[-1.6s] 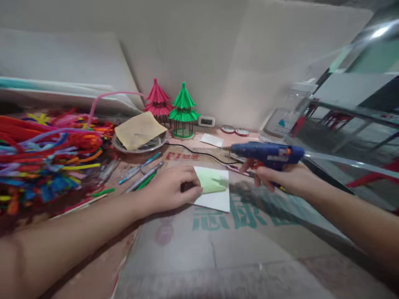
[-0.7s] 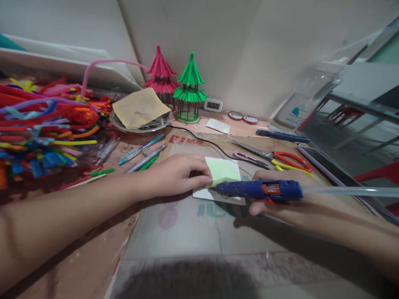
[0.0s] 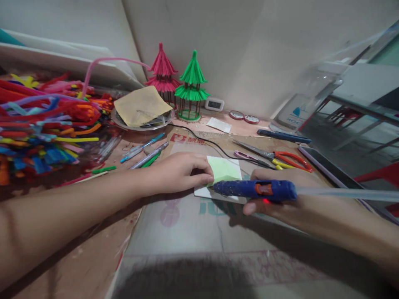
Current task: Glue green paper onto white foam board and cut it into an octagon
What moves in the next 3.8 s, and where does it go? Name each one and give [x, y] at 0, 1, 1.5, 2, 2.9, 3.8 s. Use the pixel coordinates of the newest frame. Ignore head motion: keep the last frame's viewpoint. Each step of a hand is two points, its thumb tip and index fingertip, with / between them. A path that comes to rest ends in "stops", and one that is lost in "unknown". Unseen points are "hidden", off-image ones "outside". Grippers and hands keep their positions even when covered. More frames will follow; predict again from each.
blue hot glue gun: [259, 190] [263, 188] [266, 182] [265, 182] [262, 181] [272, 169]
left hand: [212, 179]/[209, 184] [213, 179]/[209, 184] [208, 179]/[205, 184] [213, 177]/[207, 182] [204, 175]/[200, 180] [205, 175]/[200, 180]
right hand: [237, 208]/[246, 197] [241, 203]/[258, 198] [248, 198]/[259, 194] [251, 197]/[259, 193] [245, 195]/[255, 190] [255, 184]/[261, 175]

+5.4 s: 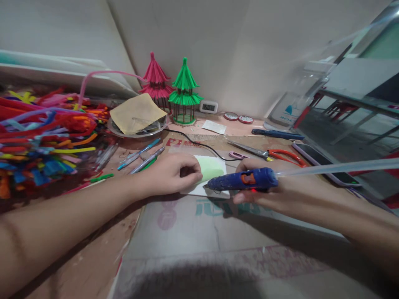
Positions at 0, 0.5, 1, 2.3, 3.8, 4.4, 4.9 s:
blue hot glue gun: [246, 180] [252, 176] [258, 171] [258, 106] [230, 113] stops
light green paper octagon: [209, 168] [209, 167] [210, 168] [210, 166] [213, 178] stops
small pink utility knife: [238, 155] [238, 155] [238, 155] [238, 155] [242, 159] [215, 165] [211, 172]
left hand: [199, 175]/[196, 181] [199, 175]/[196, 180] [199, 175]/[195, 180] [200, 179]/[198, 180] [199, 201]/[206, 164] [204, 203]/[210, 159] [206, 203]/[210, 163]
right hand: [232, 195]/[239, 188] [239, 192]/[245, 181] [243, 186]/[251, 178] [247, 116]/[248, 117] [245, 162]/[240, 159] [225, 161]/[213, 163] [215, 171]/[207, 172]

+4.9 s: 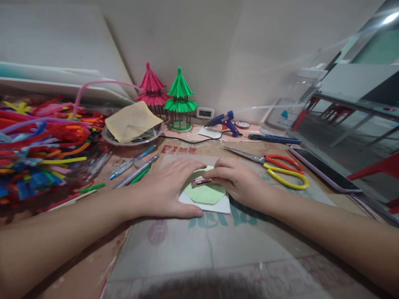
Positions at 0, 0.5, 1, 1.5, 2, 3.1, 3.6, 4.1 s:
small pink utility knife: [206, 181] [207, 188] [209, 192] [212, 190] [199, 191] [203, 197] [214, 177] [208, 192]
left hand: [201, 214]/[206, 171] [201, 214]/[205, 172] [201, 214]/[205, 172] [201, 213]/[206, 173] [202, 214]/[208, 172] [191, 216]/[209, 175] [193, 221]/[209, 174] [199, 224]/[206, 175]
right hand: [210, 180]/[202, 180] [212, 183]/[208, 188] [216, 188]/[209, 195] [221, 183]/[213, 187] [204, 188]/[200, 189] [212, 198]/[199, 199] [223, 180]/[211, 180] [215, 194]/[204, 194]

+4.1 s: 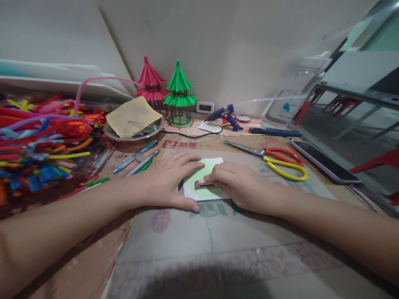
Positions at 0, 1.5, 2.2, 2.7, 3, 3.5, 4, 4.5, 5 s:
light green paper octagon: [203, 179] [206, 185] [207, 177] [207, 175] [207, 175] [207, 175] [207, 175] [213, 174] [214, 175]
white foam board square: [204, 179] [206, 185] [208, 177] [207, 176] [207, 176] [207, 176] [207, 176] [212, 176] [212, 177]
small pink utility knife: [208, 184] [216, 187] [214, 167] [215, 178] [215, 182] [216, 185] [220, 175] [234, 152] [235, 150]
left hand: [199, 214]/[206, 168] [193, 205]/[208, 172] [184, 185]/[209, 170] [195, 192]/[206, 171] [196, 191]/[206, 170] [195, 191]/[205, 170] [196, 191]/[205, 170] [193, 188]/[210, 185] [195, 192]/[210, 181]
right hand: [215, 185]/[204, 186] [224, 182]/[212, 190] [221, 165]/[214, 167] [222, 175]/[213, 181] [225, 179]/[214, 185] [225, 183]/[216, 188] [225, 172]/[218, 176] [237, 152]/[235, 155] [237, 154]/[237, 157]

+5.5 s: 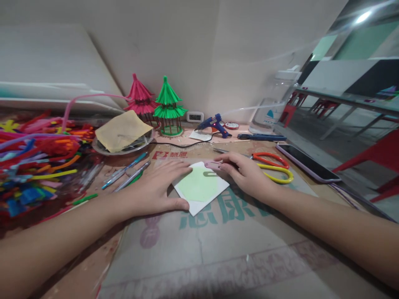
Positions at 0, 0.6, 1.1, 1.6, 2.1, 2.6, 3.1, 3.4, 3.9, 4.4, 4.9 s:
light green paper octagon: [200, 185] [197, 185] [197, 187] [202, 192] [200, 194] [203, 191] [199, 193] stops
white foam board square: [199, 187] [197, 189] [197, 190] [202, 195] [199, 195] stops
small pink utility knife: [216, 166] [198, 196] [203, 190] [221, 159] [219, 157] [213, 172] [201, 188] [202, 194] [206, 189] [206, 195] [204, 183]
left hand: [190, 208]/[192, 168] [193, 216]/[195, 173] [192, 215]/[195, 172] [196, 222]/[184, 186] [196, 221]/[204, 190] [197, 215]/[209, 203] [200, 219]/[200, 174] stops
right hand: [221, 163]/[214, 161] [204, 195]/[201, 196] [209, 187]/[207, 192] [223, 162]/[219, 161] [223, 160]/[219, 159] [216, 173]/[215, 174] [203, 185]/[202, 190] [207, 191]/[205, 197] [210, 190]/[205, 191] [209, 194]/[203, 199] [208, 186]/[200, 187]

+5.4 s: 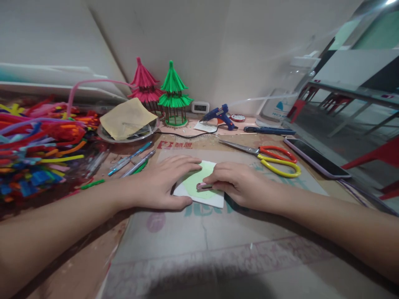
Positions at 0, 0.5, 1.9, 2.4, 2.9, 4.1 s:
light green paper octagon: [202, 182] [202, 182] [208, 179] [207, 177] [206, 176] [203, 162]
white foam board square: [202, 184] [202, 184] [207, 180] [206, 179] [205, 177] [205, 162]
small pink utility knife: [208, 186] [209, 193] [226, 147] [223, 156] hidden [242, 162]
left hand: [189, 202]/[202, 169] [189, 201]/[202, 170] [197, 197]/[212, 184] [188, 199]/[209, 199] [199, 199]/[203, 150] [206, 178]/[203, 160]
right hand: [212, 185]/[203, 189] [213, 193]/[205, 196] [226, 149]/[222, 147] [225, 155]/[221, 152] unknown

